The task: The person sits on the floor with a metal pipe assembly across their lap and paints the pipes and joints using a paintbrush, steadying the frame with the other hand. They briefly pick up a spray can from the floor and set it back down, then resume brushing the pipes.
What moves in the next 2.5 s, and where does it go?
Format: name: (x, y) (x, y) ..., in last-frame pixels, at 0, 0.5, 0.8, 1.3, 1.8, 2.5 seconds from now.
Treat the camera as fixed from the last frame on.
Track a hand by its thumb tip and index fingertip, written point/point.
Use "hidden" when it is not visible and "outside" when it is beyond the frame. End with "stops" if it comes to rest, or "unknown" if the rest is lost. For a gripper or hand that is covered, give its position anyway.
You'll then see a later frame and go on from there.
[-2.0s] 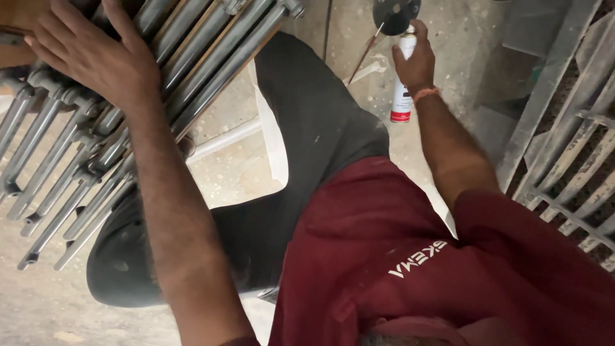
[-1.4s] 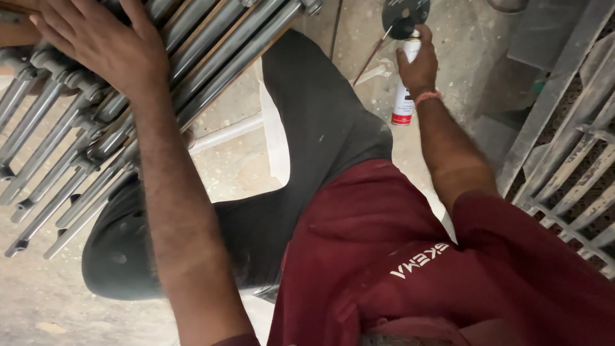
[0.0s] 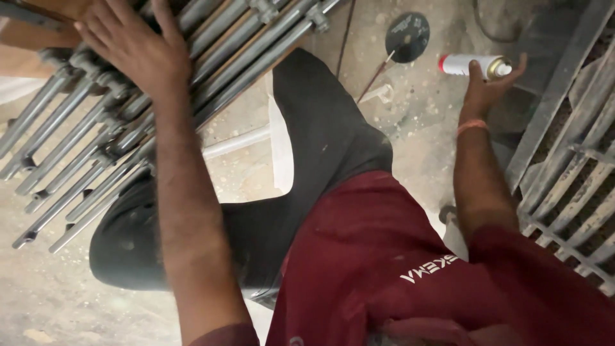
thin red-handled paintbrush: (376, 77) (376, 77) (376, 77) (376, 81) (422, 62) (426, 60)
right hand: (472, 63)/(527, 51) (412, 102)/(432, 98) (382, 91)/(376, 83) (375, 85)/(372, 80) (418, 63)/(419, 57) (418, 62)/(419, 56)

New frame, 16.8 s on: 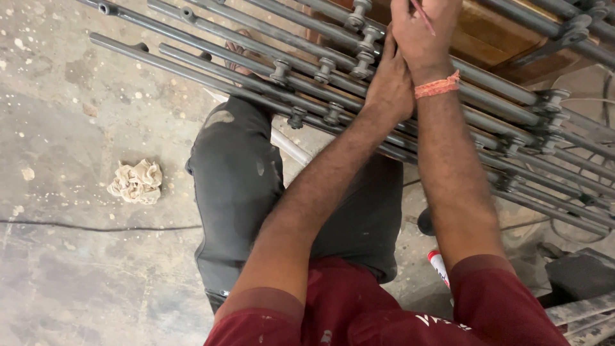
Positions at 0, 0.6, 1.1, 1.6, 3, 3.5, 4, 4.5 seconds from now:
thin red-handled paintbrush: hidden (418, 15) hidden hidden (456, 37) (457, 47) (458, 46) (455, 58)
gray metal pipe with brackets: (519, 13) (519, 13) (519, 13) (519, 13) (480, 18) (456, 37) (449, 50) (450, 56)
left hand: (423, 81)/(432, 44) (419, 86)/(430, 49) (422, 84)/(432, 46) (420, 85)/(430, 46) (443, 83)/(428, 45) (439, 86)/(431, 43) stops

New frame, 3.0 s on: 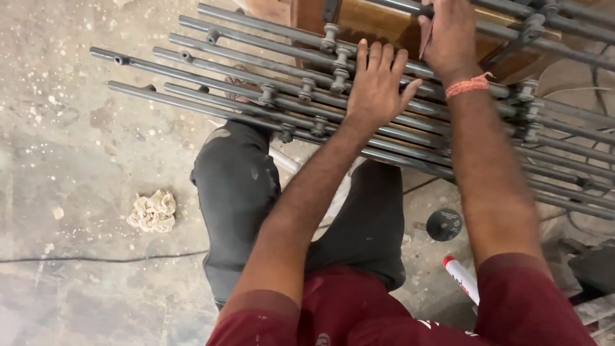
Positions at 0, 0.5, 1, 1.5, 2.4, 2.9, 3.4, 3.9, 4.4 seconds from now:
thin red-handled paintbrush: (426, 37) (427, 46) (428, 45) (428, 55) (423, 62) (427, 60) (432, 56) (417, 58) (417, 54)
gray metal pipe with brackets: (447, 16) (426, 37) (422, 49) (424, 55) (421, 60) (424, 60) (429, 60) (413, 66) (411, 65)
left hand: (419, 80)/(400, 47) (416, 84)/(402, 45) (416, 84)/(404, 40) (417, 86)/(406, 42) (408, 88)/(408, 46) (410, 90)/(410, 48) (382, 185)/(396, 121) (363, 171)/(387, 116) (361, 158)/(384, 114)
right hand: (423, 21)/(429, 4) (429, 26)/(430, 18) (421, 36)/(424, 26) (424, 41)/(427, 32) (422, 47)/(425, 41) (423, 49)/(429, 43) (426, 51)/(431, 46) (410, 58)/(414, 52) (408, 55)/(411, 50)

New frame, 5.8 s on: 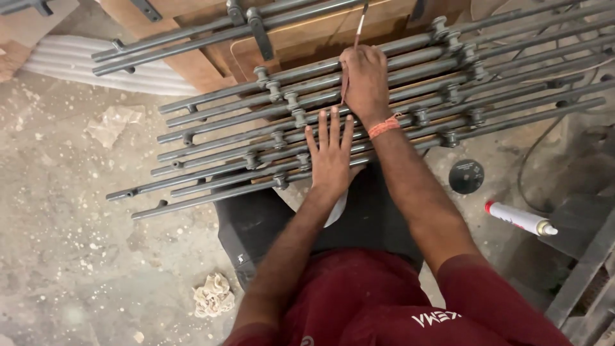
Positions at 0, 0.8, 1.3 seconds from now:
thin red-handled paintbrush: (353, 58) (349, 47) (343, 44)
left hand: (363, 168)/(350, 116) (298, 52)/(286, 13) (288, 23)/outside
right hand: (345, 63)/(344, 59) (342, 63)/(340, 53) (337, 58)/(336, 47)

